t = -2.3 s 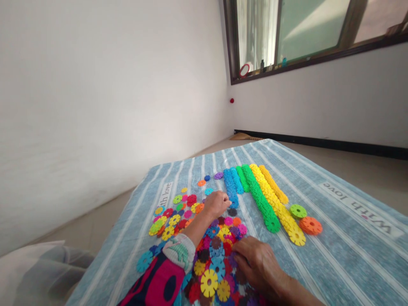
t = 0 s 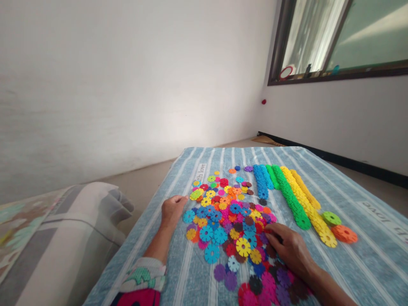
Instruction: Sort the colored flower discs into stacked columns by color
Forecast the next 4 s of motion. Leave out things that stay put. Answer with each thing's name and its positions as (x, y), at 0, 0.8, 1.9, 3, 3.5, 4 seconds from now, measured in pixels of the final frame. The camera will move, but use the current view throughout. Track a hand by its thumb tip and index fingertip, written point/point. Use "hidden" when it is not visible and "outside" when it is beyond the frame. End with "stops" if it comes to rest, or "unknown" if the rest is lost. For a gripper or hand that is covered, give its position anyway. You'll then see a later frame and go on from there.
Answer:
orange flower disc: (241, 197) (241, 197) (237, 191) (256, 187) (348, 220) (341, 222)
right hand: (269, 234)/(263, 233) (266, 232)/(263, 237) (237, 196)/(236, 192) (256, 191)/(256, 189) (347, 222)/(350, 224) (338, 222)/(344, 224)

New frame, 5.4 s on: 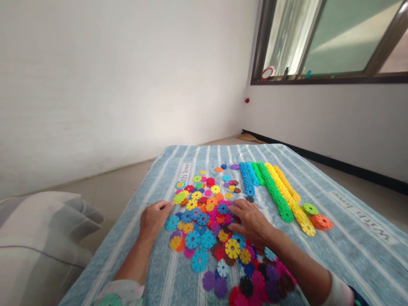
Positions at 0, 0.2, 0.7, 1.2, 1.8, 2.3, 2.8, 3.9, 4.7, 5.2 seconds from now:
small golden yellow flower disc: (223, 236) (223, 236) (223, 236) (223, 236) (223, 236) (223, 236) (223, 236) (219, 252) (234, 229) (293, 188)
right hand: (230, 228)/(228, 213) (231, 237)/(226, 219) (244, 245)/(243, 239) (244, 237)/(244, 237) (244, 215)/(246, 217) (253, 203)/(253, 208) (251, 212)/(251, 217) (223, 253)/(225, 248) (232, 230)/(238, 230) (291, 190)/(295, 193)

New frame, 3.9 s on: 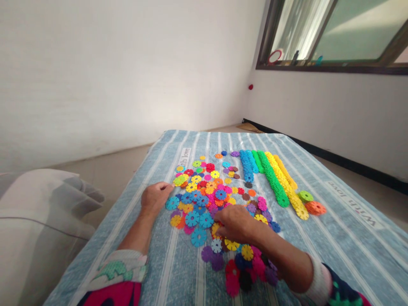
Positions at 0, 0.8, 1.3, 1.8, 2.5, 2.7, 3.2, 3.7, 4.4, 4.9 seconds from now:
small golden yellow flower disc: (216, 230) (234, 209) (293, 175) (294, 180) (294, 181) (295, 186) stops
small golden yellow flower disc: (247, 252) (247, 252) (247, 252) (247, 252) (247, 252) (247, 252) (247, 252) (247, 252) (248, 241) (233, 198)
right hand: (220, 231)/(221, 227) (230, 211)/(235, 211) (289, 177)/(291, 180) (297, 182)/(295, 183) (297, 182)/(292, 179) (296, 179)/(293, 178) (267, 203)/(265, 204) (246, 240)/(248, 239) (251, 244)/(255, 242) (235, 198)/(236, 200)

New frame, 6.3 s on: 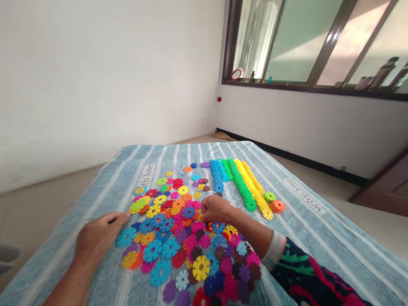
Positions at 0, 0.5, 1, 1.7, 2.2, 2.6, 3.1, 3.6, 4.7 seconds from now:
small golden yellow flower disc: (201, 215) (258, 184) (262, 189) (261, 189) (261, 189) (264, 190) stops
right hand: (204, 220)/(205, 216) (260, 186)/(258, 184) (268, 190)/(263, 189) (267, 190)/(260, 189) (264, 190)/(260, 190) (263, 193)/(264, 188) (265, 196)/(263, 194) (268, 198)/(261, 197) (267, 198)/(261, 199)

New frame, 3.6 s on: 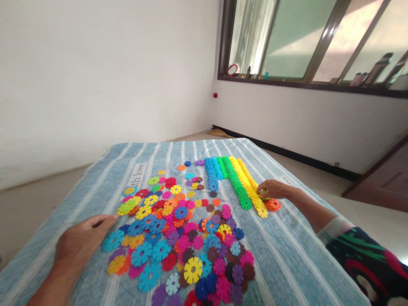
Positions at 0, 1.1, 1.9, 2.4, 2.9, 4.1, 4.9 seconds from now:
orange flower disc: (273, 204) (273, 204) (273, 204) (273, 204) (273, 204) (273, 202) (279, 209)
stack of lime green flower discs: (264, 195) (264, 195) (264, 196) (265, 197) (268, 194) hidden (268, 203)
right hand: (263, 196)/(256, 195) (262, 196)/(256, 197) (261, 198)/(256, 195) (261, 196)/(257, 192) (277, 219)/(273, 194) (273, 207)/(270, 198) (280, 214)/(275, 206)

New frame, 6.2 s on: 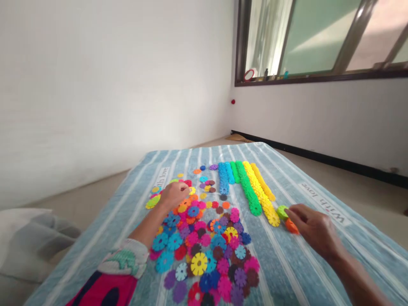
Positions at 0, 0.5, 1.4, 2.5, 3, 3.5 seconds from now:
small golden yellow flower disc: (209, 205) (209, 205) (208, 208) (202, 197) (271, 191) (270, 195)
left hand: (190, 189)/(188, 197) (145, 206)/(149, 205) (146, 208)/(149, 208) (144, 204)/(146, 207) stops
right hand: (285, 212)/(287, 219) (218, 217)/(217, 220) (209, 207)/(209, 208) (205, 197)/(203, 197) (273, 190)/(270, 190) (274, 196)/(269, 193)

